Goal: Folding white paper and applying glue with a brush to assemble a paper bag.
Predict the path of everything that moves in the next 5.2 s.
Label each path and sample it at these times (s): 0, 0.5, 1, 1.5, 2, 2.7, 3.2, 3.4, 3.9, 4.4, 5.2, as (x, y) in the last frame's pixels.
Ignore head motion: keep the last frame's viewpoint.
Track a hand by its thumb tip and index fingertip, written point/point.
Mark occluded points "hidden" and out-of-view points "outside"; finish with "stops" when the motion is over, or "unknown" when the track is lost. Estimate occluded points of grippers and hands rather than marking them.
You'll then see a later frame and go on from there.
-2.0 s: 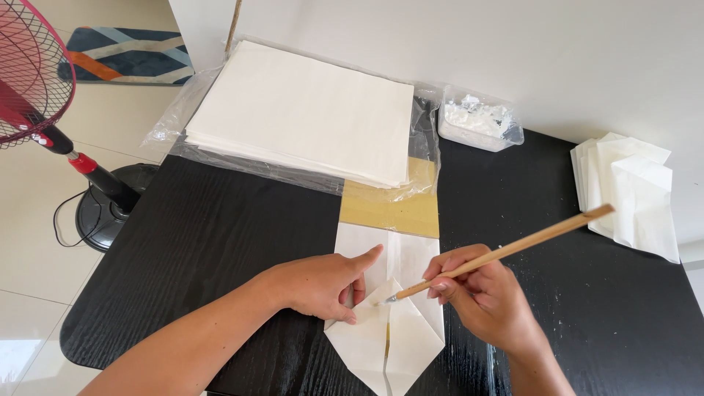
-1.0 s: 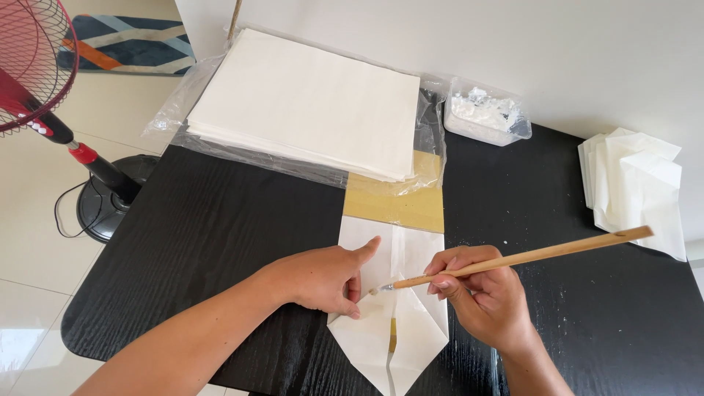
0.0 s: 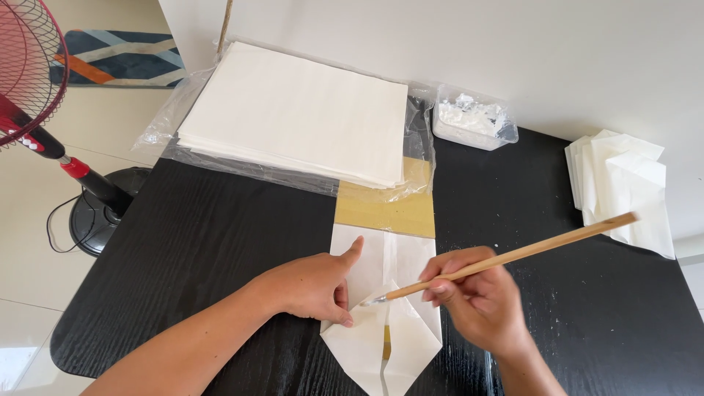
wooden glue brush: (500, 260) (519, 257) (537, 252) (514, 250) (491, 254) (515, 255) (533, 241) (492, 242) (508, 247) (533, 242) (521, 242)
left hand: (351, 330)/(361, 238) (351, 329)/(362, 238) (351, 329)/(367, 245) (347, 327)/(344, 316) stops
right hand: (438, 283)/(447, 272) (450, 281)/(461, 274) (468, 280)/(478, 270) (447, 266)/(456, 261) (433, 277)/(443, 269) (451, 276)/(461, 268) (475, 273)/(479, 266) (441, 272)/(450, 263) (451, 277)/(458, 269) (474, 273)/(480, 265) (471, 276)/(478, 272)

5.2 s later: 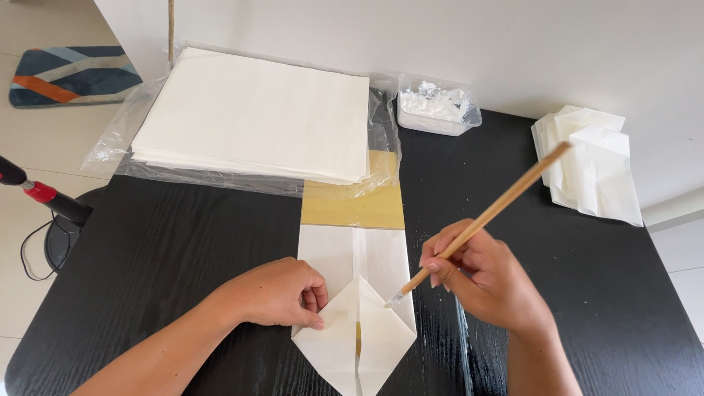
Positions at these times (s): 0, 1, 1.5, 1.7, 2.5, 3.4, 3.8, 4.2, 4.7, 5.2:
wooden glue brush: (477, 224) (486, 219) (473, 224) (483, 219) (458, 231) (522, 109) (490, 131) (487, 136) stops
white paper bag being folded: (354, 304) (355, 306) (356, 305) (356, 307) (355, 305) (356, 288) (356, 291) (355, 301) (352, 307) (348, 306)
left hand: (320, 329)/(318, 317) (320, 329)/(318, 317) (320, 329)/(319, 316) (320, 329)/(318, 317) (321, 328)/(318, 317) (319, 325)/(318, 316) (320, 328)/(319, 314) (318, 331)/(319, 316) (320, 329)/(322, 316) (339, 335)/(352, 301)
right hand: (432, 263)/(438, 258) (431, 257)/(444, 252) (428, 265)/(439, 257) (431, 257)/(440, 251) (411, 265)/(420, 260) (503, 101)/(497, 98) (476, 119)/(483, 109) (469, 151)/(501, 125) (371, 330)/(369, 284) (371, 336)/(362, 314)

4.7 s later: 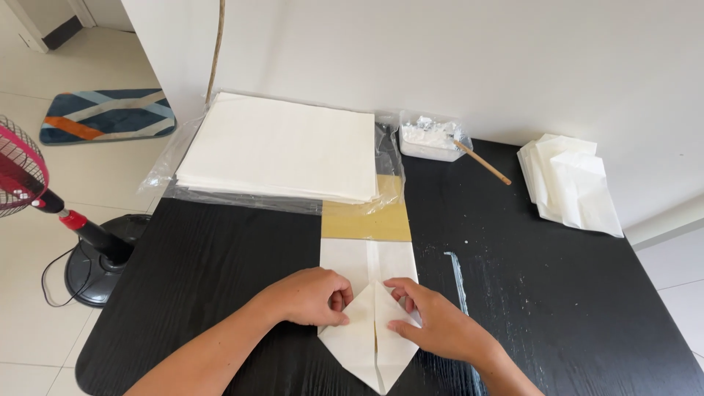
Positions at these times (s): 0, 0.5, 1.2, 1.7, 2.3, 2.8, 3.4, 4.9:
wooden glue brush: (480, 160) (480, 160) (480, 160) (480, 160) (480, 160) (480, 160) (480, 160) (528, 337)
left hand: (345, 324)/(345, 314) (362, 329)/(370, 301) (359, 375)/(368, 317) outside/(374, 322) (372, 364)/(375, 322) (375, 342)/(364, 327) (380, 340)/(363, 319) (367, 384)/(355, 384)
right hand: (389, 324)/(384, 286) (389, 330)/(380, 311) (395, 343)/(382, 324) (395, 343)/(383, 325) (386, 362)/(384, 322) (383, 343)/(384, 318) (471, 168)/(493, 152) (495, 349)/(489, 335)

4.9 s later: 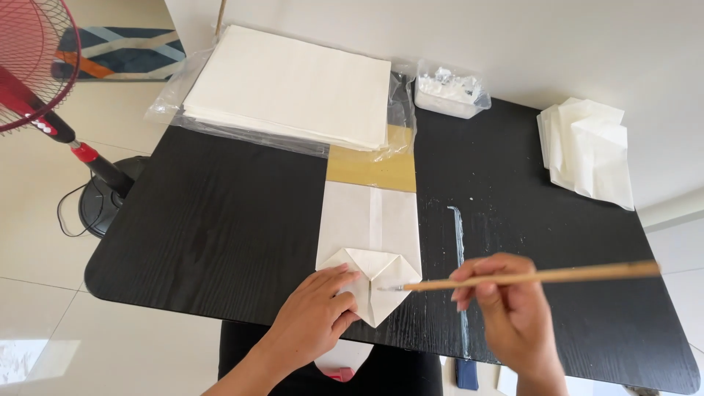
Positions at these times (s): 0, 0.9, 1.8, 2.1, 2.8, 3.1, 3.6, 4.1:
wooden glue brush: (519, 278) (479, 299) (526, 307) (488, 297) (490, 276) (461, 275) (491, 279) (485, 274)
left hand: (358, 317)/(347, 316) (372, 327)/(378, 271) (370, 327)/(373, 272) (369, 327)/(374, 276) (367, 333)/(365, 249) stops
right hand: (484, 284)/(480, 273) (450, 305)/(429, 305) (492, 309)/(470, 306) (460, 304)/(440, 306) (447, 283)/(455, 278) (425, 283)/(434, 281) (452, 286)/(460, 285) (443, 281)/(450, 279)

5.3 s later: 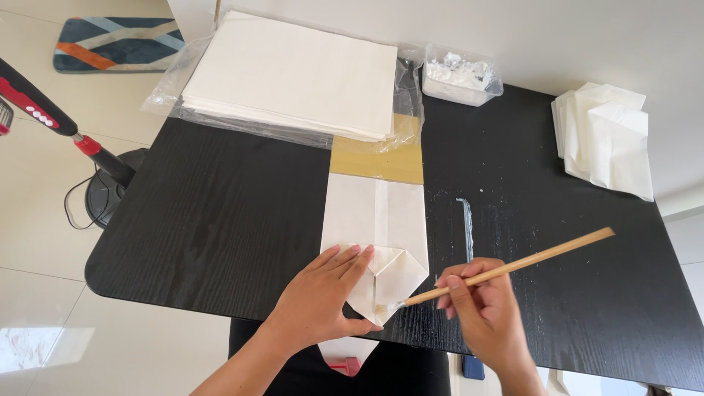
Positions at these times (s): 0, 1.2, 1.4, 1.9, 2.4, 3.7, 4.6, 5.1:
wooden glue brush: (496, 272) (492, 288) (504, 292) (502, 308) (510, 317) (536, 332) (537, 327) (539, 319)
left hand: (379, 330)/(373, 249) (378, 332)/(375, 254) (375, 342)/(374, 259) (364, 341)/(370, 267) (368, 344)/(369, 269) stops
right hand: (454, 281)/(464, 278) (444, 293)/(457, 291) (457, 299)/(470, 296) (453, 312)/(469, 313) (459, 319)/(473, 322) (478, 328)/(490, 334) (478, 318)/(491, 327) (476, 309)/(488, 317)

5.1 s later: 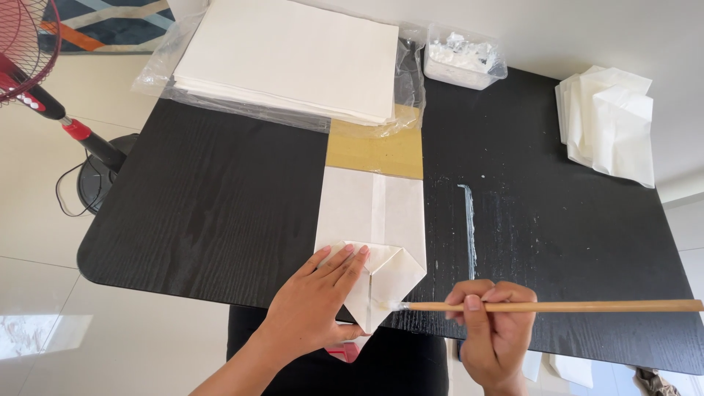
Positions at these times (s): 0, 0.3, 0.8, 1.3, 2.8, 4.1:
wooden glue brush: (541, 307) (491, 288) (488, 282) (542, 288) (499, 297) (520, 305)
right hand: (476, 297)/(489, 305) (439, 288)/(449, 289) (436, 282)/(449, 283) (484, 285)/(494, 290) (446, 296)/(461, 299) (476, 306)/(488, 308)

